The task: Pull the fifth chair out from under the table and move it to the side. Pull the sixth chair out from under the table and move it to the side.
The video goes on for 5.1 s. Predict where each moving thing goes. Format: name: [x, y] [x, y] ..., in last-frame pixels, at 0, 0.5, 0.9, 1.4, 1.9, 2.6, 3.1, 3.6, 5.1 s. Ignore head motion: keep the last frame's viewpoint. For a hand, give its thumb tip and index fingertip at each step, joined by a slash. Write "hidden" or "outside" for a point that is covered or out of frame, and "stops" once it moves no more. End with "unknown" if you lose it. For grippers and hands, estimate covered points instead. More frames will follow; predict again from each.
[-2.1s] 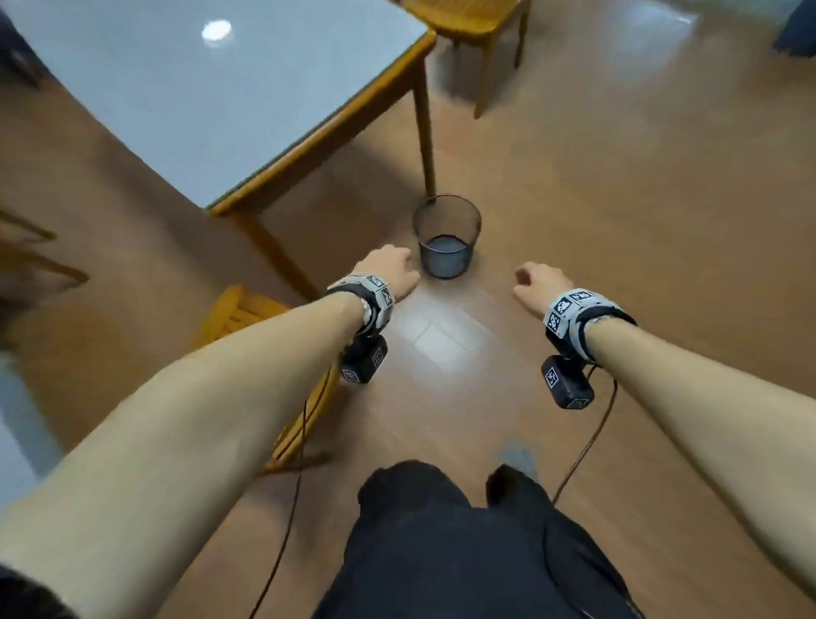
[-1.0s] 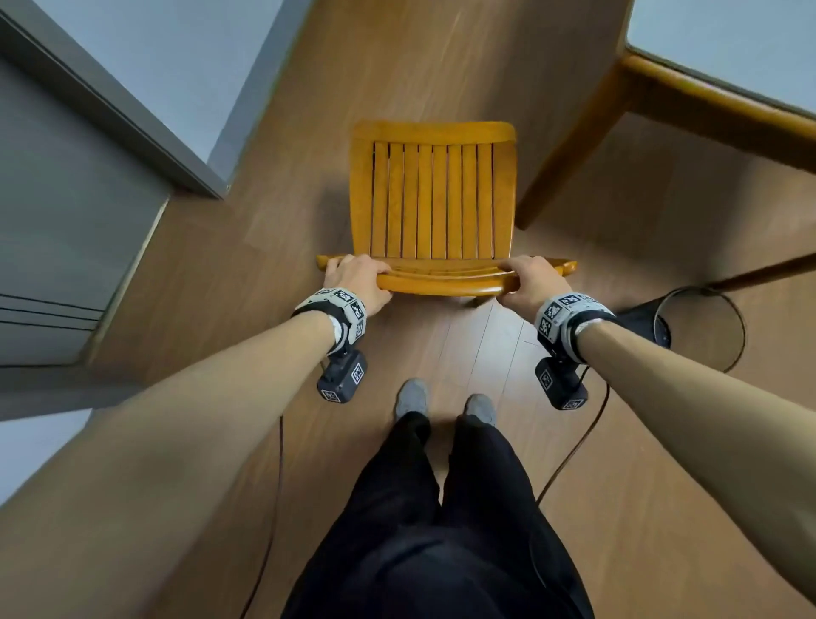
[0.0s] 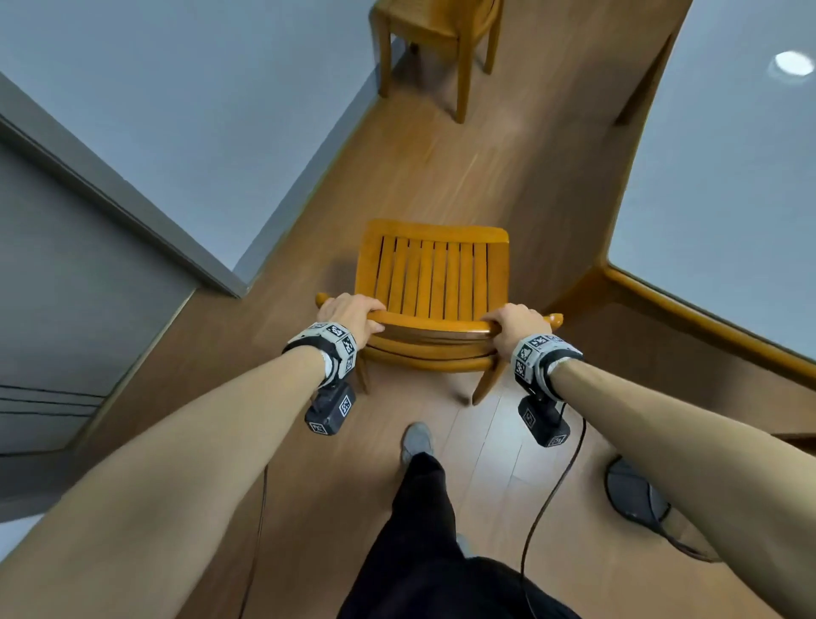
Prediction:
yellow wooden slatted chair: [433, 296] [421, 187] [434, 113] [436, 35] outside outside outside outside outside
left hand: [384, 320]/[385, 310] [385, 202]/[385, 195] [395, 118]/[393, 117] [410, 36]/[404, 39] outside outside outside outside [406, 8]/[380, 36]
right hand: [499, 335]/[478, 322] [492, 216]/[470, 217] [489, 130]/[479, 129] [493, 38]/[478, 40] outside outside outside outside outside

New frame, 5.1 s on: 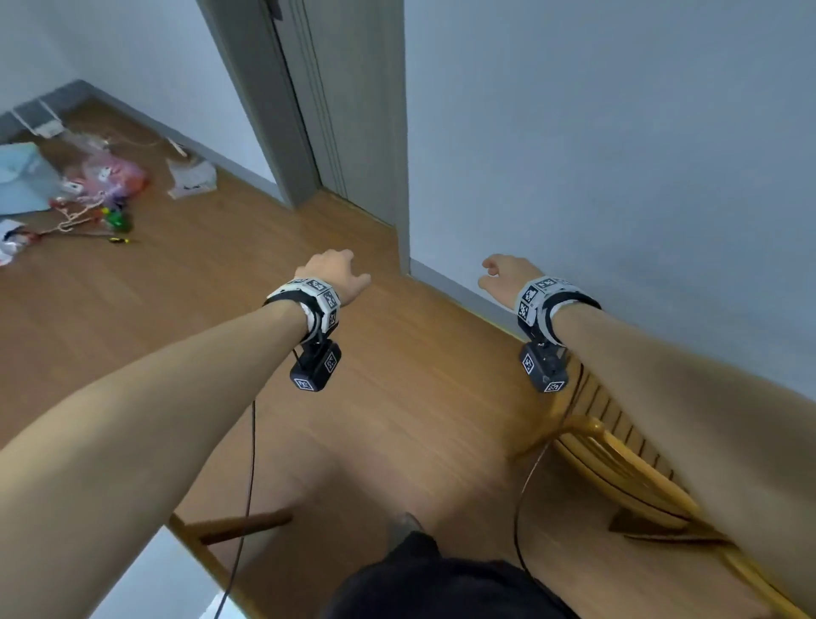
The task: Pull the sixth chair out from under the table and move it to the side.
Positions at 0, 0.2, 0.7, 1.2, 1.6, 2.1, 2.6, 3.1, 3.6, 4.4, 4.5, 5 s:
left hand: [368, 275]/[350, 257] [260, 271]/[240, 255] [31, 310]/[3, 315] outside outside outside outside unknown
right hand: [482, 281]/[485, 265] [383, 252]/[385, 239] [160, 232]/[161, 226] outside outside outside outside unknown

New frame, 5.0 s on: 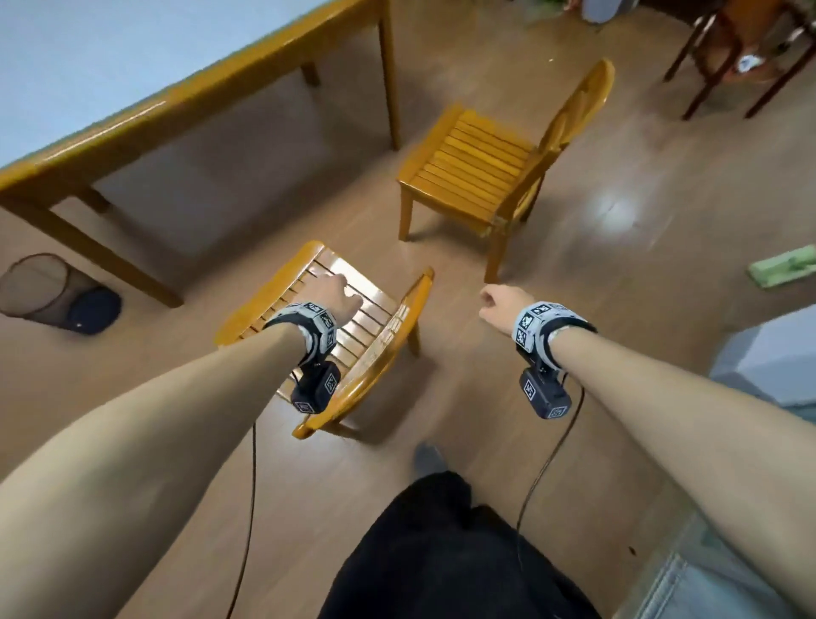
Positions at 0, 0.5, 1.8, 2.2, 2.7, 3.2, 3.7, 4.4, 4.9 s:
yellow wooden slatted chair: [351, 338] [351, 338] [268, 264] [200, 242] [41, 315] outside outside outside outside
left hand: [354, 295]/[341, 286] [330, 341]/[313, 341] [253, 299]/[242, 302] [186, 281]/[173, 289] [37, 362]/[31, 371] outside outside outside outside
right hand: [482, 310]/[481, 297] [424, 289]/[414, 284] [321, 223]/[318, 223] [245, 209]/[236, 203] [94, 272]/[87, 269] outside outside outside outside

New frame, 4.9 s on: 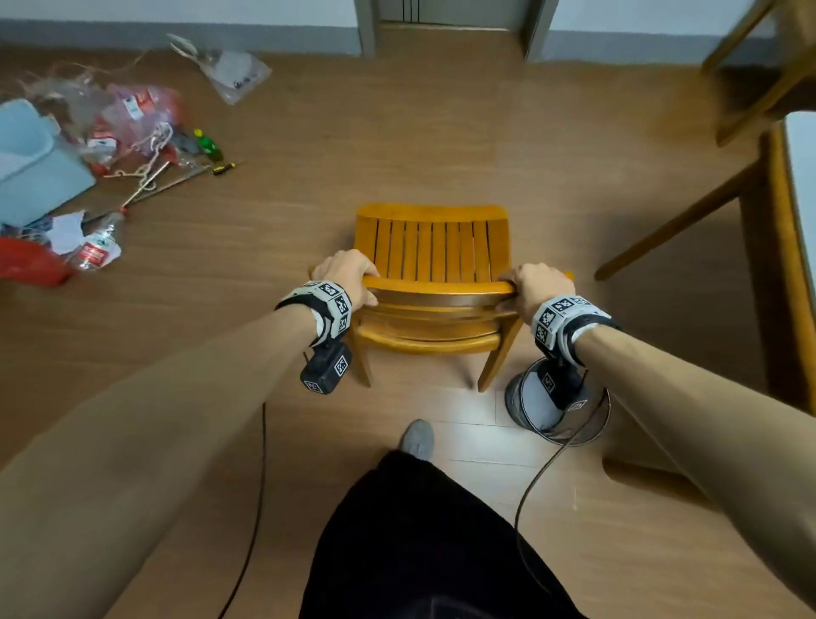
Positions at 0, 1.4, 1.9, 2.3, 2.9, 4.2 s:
yellow wooden slatted chair: [432, 278] outside outside outside outside outside
left hand: [379, 303]/[378, 277] outside outside outside outside outside
right hand: [502, 306]/[501, 299] [699, 35]/[700, 37] outside outside outside outside

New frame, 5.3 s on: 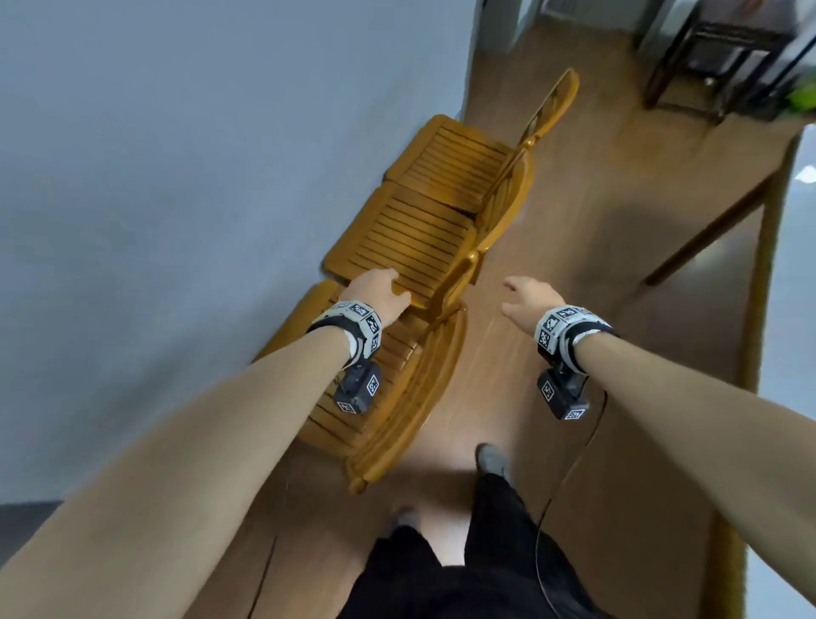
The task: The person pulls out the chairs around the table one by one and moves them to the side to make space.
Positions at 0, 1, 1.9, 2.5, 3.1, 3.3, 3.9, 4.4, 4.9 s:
left hand: [408, 290]/[394, 269] outside unknown
right hand: [504, 304]/[506, 280] outside unknown

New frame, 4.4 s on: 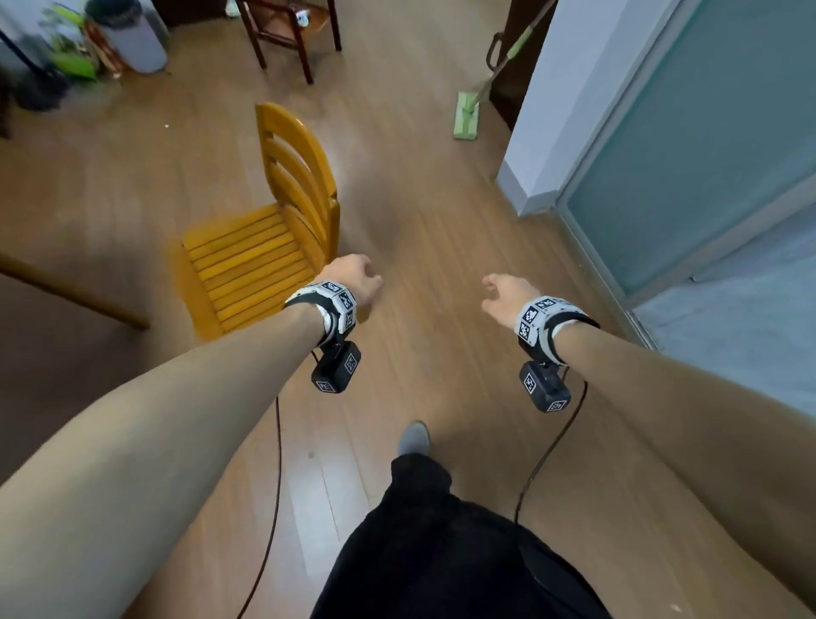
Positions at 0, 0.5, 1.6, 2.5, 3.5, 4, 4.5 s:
yellow wooden slatted chair: [265, 243] [265, 243] [265, 243] [264, 244] [175, 190] [108, 177] [34, 174]
left hand: [379, 274]/[366, 261] [355, 149]/[339, 149] [282, 167]/[267, 183] [326, 174]/[318, 186] [165, 139]/[159, 144] [71, 122]/[67, 126] outside
right hand: [487, 302]/[484, 278] [445, 149]/[435, 140] [298, 107]/[280, 111] [286, 125]/[283, 139] [179, 81]/[178, 86] [93, 71]/[93, 73] [2, 61]/outside

